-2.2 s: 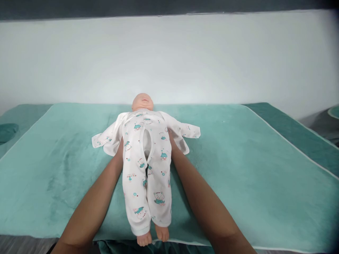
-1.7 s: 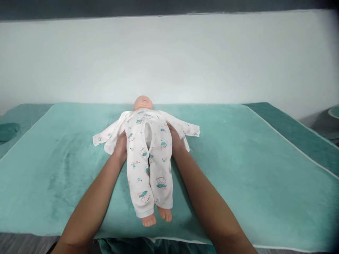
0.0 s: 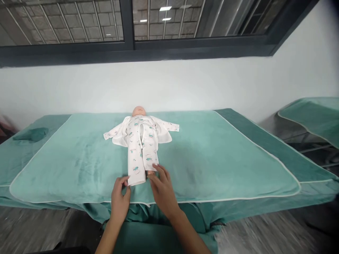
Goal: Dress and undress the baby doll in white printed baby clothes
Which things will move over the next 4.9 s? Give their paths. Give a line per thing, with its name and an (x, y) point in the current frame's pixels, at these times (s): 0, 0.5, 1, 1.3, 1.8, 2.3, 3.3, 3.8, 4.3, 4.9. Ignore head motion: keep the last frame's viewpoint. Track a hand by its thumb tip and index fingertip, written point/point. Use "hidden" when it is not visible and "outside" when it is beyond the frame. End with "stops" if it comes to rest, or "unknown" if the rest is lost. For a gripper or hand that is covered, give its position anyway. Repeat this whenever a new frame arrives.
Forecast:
white printed baby pants: (142, 149) (143, 143) (143, 143) (143, 144) (144, 145) (145, 145) (148, 141) (149, 143) (146, 146) (146, 146)
left hand: (128, 184)/(130, 178) (145, 175)/(150, 165) (151, 175)/(153, 172) (150, 175)/(152, 176) (131, 158)/(133, 154) (135, 145)/(137, 138) (139, 146)/(138, 136) (133, 143)/(136, 136) (129, 153)/(137, 150) (148, 170)/(148, 160)
right hand: (153, 180)/(147, 177) (156, 169)/(153, 169) (157, 174)/(154, 172) (161, 174)/(157, 172) (166, 176)/(162, 178) (156, 141)/(153, 141) (150, 144)/(147, 139) (153, 141)/(151, 140) (164, 149)/(158, 148) (165, 142)/(161, 139)

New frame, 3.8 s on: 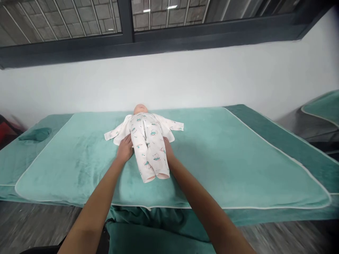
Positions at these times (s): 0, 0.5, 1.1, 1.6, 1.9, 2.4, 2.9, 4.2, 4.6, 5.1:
white printed baby shirt: (144, 123) (144, 123) (144, 123) (144, 127) (144, 128) (143, 129) (141, 130) (142, 129) (142, 129) (143, 132)
left hand: (134, 145)/(137, 137) (129, 155)/(138, 151) (147, 175)/(147, 164) (154, 175)/(157, 171) (147, 169)/(149, 161) (122, 138)/(119, 138) (119, 138)/(118, 140) (149, 138)/(153, 139) (140, 140)/(142, 137) (130, 149)/(132, 147)
right hand: (155, 143)/(153, 141) (165, 151)/(160, 150) (167, 143)/(162, 140) (165, 145)/(160, 141) (174, 145)/(169, 148) (169, 139)/(171, 139) (143, 140)/(144, 144) (134, 125)/(137, 120) (145, 115)/(143, 114) (137, 118)/(139, 116)

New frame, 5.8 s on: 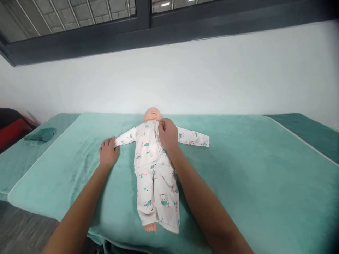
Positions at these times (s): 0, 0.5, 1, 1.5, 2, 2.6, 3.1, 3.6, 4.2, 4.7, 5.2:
left hand: (117, 146)/(115, 137) (115, 143)/(119, 132) (150, 121)/(152, 122) (150, 119)/(152, 121) (151, 121)/(151, 121) (152, 125)/(152, 119) (151, 124)/(150, 120) (151, 124)/(149, 119) (149, 125)/(151, 125) (151, 134)/(151, 135) (151, 132)/(152, 132)
right hand: (161, 123)/(159, 124) (152, 124)/(157, 125) (157, 122)/(157, 124) (155, 119)/(155, 119) (151, 123)/(153, 123) (150, 128)/(152, 123) (151, 129)/(149, 120) (150, 128)/(149, 118) (152, 125)/(156, 129) (156, 137)/(155, 138) (157, 134)/(155, 134)

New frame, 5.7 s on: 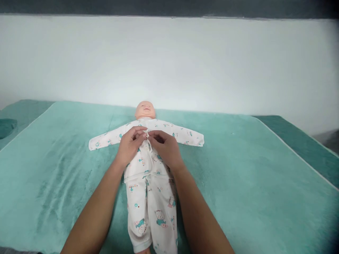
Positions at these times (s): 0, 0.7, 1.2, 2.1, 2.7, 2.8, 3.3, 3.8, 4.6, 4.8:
left hand: (145, 134)/(147, 130) (145, 140)/(147, 130) (142, 139)/(146, 131) (143, 142)/(145, 143) (148, 152)/(145, 149) (148, 152)/(146, 149) (150, 151)/(145, 153) (150, 150)/(145, 154) (153, 152)/(144, 156) (150, 154)/(145, 156)
right hand: (149, 138)/(147, 136) (148, 145)/(145, 139) (146, 145)/(145, 135) (150, 153)/(151, 149) (154, 153)/(154, 157) (153, 155)/(159, 160) (151, 148)/(161, 159) (150, 148)/(156, 161) (150, 156)/(152, 151) (150, 155)/(153, 152)

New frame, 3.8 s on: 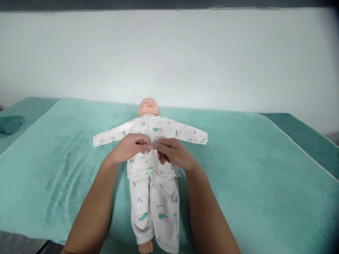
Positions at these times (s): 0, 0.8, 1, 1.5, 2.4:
right hand: (153, 144)/(159, 157) (154, 152)/(155, 148) (153, 152)/(156, 148) (153, 153)/(156, 149) (151, 148)/(155, 149)

